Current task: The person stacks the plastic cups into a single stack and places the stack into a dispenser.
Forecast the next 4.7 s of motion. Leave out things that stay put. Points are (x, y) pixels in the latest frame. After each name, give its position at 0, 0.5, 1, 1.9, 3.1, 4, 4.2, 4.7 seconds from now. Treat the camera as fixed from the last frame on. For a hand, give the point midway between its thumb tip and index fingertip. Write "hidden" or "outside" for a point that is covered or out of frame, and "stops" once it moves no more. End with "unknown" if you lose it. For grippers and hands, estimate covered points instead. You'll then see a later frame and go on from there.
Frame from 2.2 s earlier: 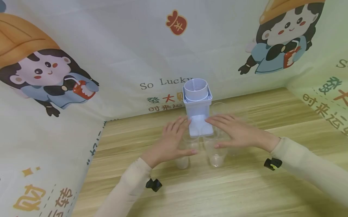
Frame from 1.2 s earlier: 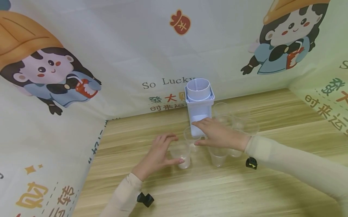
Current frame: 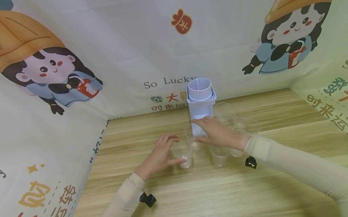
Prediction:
clear plastic cup: (194, 135) (194, 132) (192, 128) (183, 129) (181, 142) (183, 151) stops
right hand: (189, 128) (189, 123) (188, 120) (178, 124) (175, 136) (177, 142) stops

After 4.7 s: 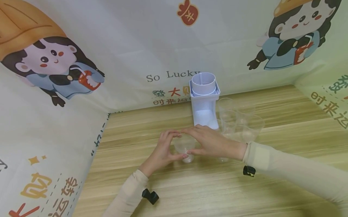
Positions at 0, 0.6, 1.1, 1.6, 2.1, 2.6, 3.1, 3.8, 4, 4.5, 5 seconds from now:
clear plastic cup: hidden hidden hidden (217, 131) (217, 131) (217, 129) (216, 129) (211, 129) (209, 129) (205, 128) (204, 126)
right hand: (179, 139) (180, 139) (182, 135) (195, 123) (204, 120) (205, 121) (205, 121) (199, 120) (197, 121) (195, 121) (193, 118)

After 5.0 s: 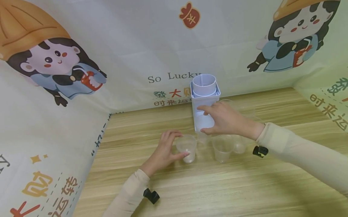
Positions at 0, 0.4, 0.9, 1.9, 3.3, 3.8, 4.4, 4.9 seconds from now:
clear plastic cup: (204, 127) (204, 125) (203, 123) (193, 126) (186, 135) (186, 140) (186, 144) (186, 145)
right hand: (194, 119) (193, 117) (191, 115) (182, 116) (175, 128) (175, 133) (176, 136) (176, 138)

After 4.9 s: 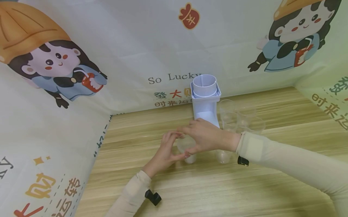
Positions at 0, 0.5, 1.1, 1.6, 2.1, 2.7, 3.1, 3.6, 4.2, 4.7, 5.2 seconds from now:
clear plastic cup: (223, 156) (223, 156) (223, 156) (223, 156) (223, 156) (223, 156) (228, 148) (228, 149) (223, 148) (216, 146) (212, 145)
right hand: (176, 139) (176, 139) (178, 137) (186, 128) (199, 130) (213, 139) (216, 141) (216, 141) (212, 138) (206, 136) (204, 136)

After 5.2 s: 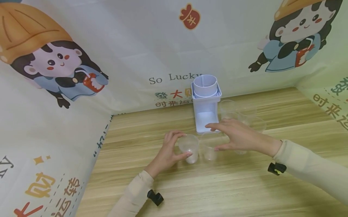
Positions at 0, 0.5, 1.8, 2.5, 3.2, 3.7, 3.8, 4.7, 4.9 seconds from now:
clear plastic cup: (212, 145) (210, 142) (207, 128) (193, 131) (188, 136) (188, 140) (188, 140) (189, 144) (189, 144)
right hand: (204, 136) (204, 132) (202, 119) (188, 123) (183, 128) (183, 134) (183, 134) (183, 138) (182, 139)

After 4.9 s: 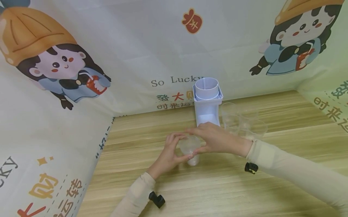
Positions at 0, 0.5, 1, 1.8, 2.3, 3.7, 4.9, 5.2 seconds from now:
clear plastic cup: (243, 149) (243, 149) (243, 149) (245, 142) (246, 142) (242, 144) (219, 149) (217, 148)
right hand: (184, 141) (185, 141) (195, 136) (229, 133) (231, 132) (228, 136) (209, 139) (206, 140)

